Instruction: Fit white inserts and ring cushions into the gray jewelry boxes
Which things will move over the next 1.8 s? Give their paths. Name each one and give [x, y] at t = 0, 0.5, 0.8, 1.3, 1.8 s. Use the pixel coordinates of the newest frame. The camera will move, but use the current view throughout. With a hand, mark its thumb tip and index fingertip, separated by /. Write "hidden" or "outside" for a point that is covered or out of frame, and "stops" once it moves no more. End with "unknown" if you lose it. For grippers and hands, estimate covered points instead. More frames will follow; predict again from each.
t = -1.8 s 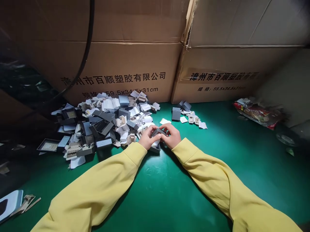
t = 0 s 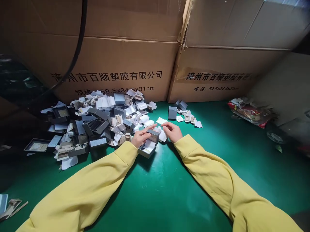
gray jewelry box: [149, 143] [148, 141] [145, 138] [148, 139] [146, 140]
white insert: [163, 135] [162, 134] [157, 128] [157, 131] [157, 131]
left hand: [152, 134]/[156, 134] [152, 132]/[154, 131] [147, 128]/[148, 128] [151, 131]/[153, 130] [151, 132]/[154, 131]
right hand: [163, 127]/[160, 127] [164, 123]/[160, 126] [160, 131]/[159, 124] [158, 136]/[156, 127] [158, 137]/[154, 127]

